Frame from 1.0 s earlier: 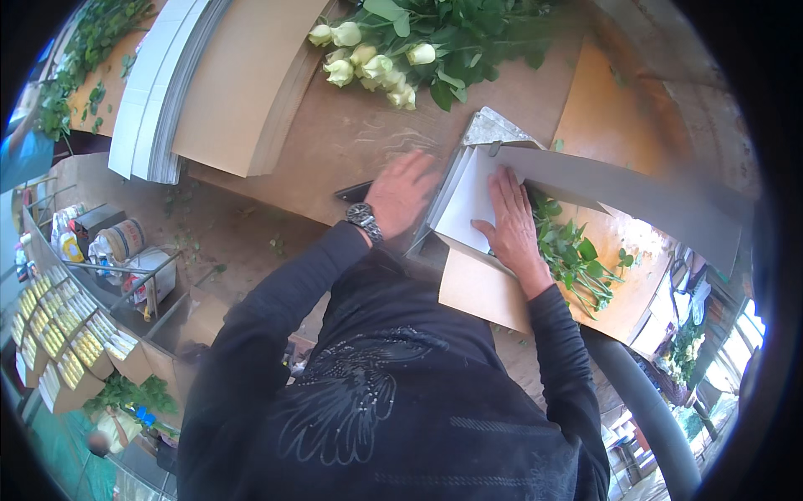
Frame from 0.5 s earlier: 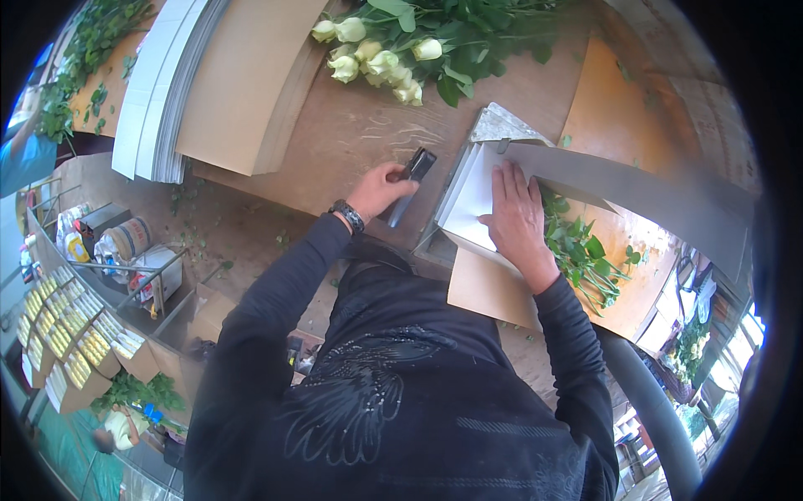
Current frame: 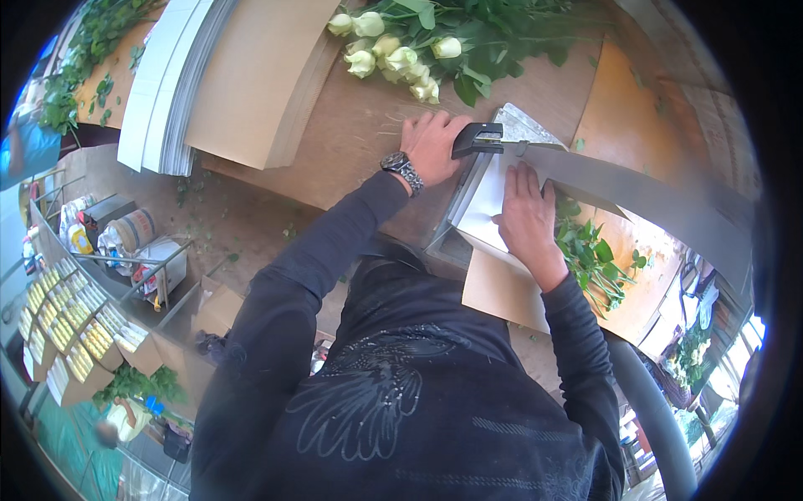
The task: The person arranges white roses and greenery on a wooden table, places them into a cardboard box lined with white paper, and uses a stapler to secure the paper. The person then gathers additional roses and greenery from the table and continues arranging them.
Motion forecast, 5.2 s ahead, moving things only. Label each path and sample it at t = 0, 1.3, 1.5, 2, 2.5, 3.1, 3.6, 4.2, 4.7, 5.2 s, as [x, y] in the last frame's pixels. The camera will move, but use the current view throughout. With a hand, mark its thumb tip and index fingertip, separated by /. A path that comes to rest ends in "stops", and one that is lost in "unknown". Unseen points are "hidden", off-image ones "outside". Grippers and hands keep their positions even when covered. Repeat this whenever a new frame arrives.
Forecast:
black stapler: [476, 139] [464, 124] [418, 128] [381, 134] [359, 120] [359, 118] [361, 124] hidden hidden hidden
left hand: [457, 156]/[469, 126] [438, 132]/[453, 101] [404, 145]/[407, 109] [369, 154]/[365, 115] [355, 142]/[344, 104] [353, 135]/[338, 103] [393, 154]/[384, 113] [541, 284]/[555, 267] [540, 316]/[546, 307] [580, 366]/[578, 361]
right hand: [502, 215]/[514, 170] [534, 233]/[552, 201] [564, 284]/[577, 274] [567, 270]/[568, 276] [563, 250]/[569, 255] [564, 251]/[569, 259] [544, 300]/[543, 304] [544, 348]/[540, 346] [547, 374]/[546, 373] [511, 396]/[510, 394]

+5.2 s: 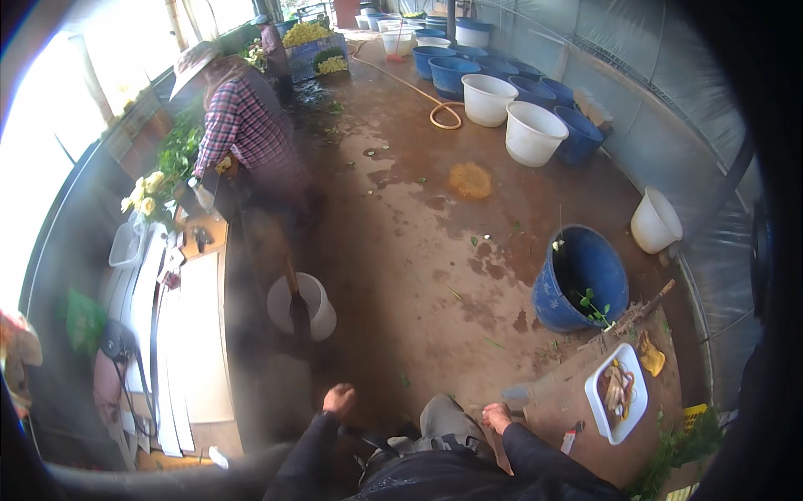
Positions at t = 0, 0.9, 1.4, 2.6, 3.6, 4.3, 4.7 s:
left hand: [353, 393]/[353, 391] [342, 315]/[344, 321] [310, 221]/[310, 221] [284, 198]/[285, 199] [265, 151]/[266, 156] [208, 95]/[202, 97] [220, 109]/[215, 113]
right hand: [480, 413]/[480, 412] [433, 223]/[433, 226] [406, 194]/[405, 197] [288, 109]/[289, 112] [208, 125]/[207, 130] [210, 116]/[211, 120] [212, 117]/[213, 120]

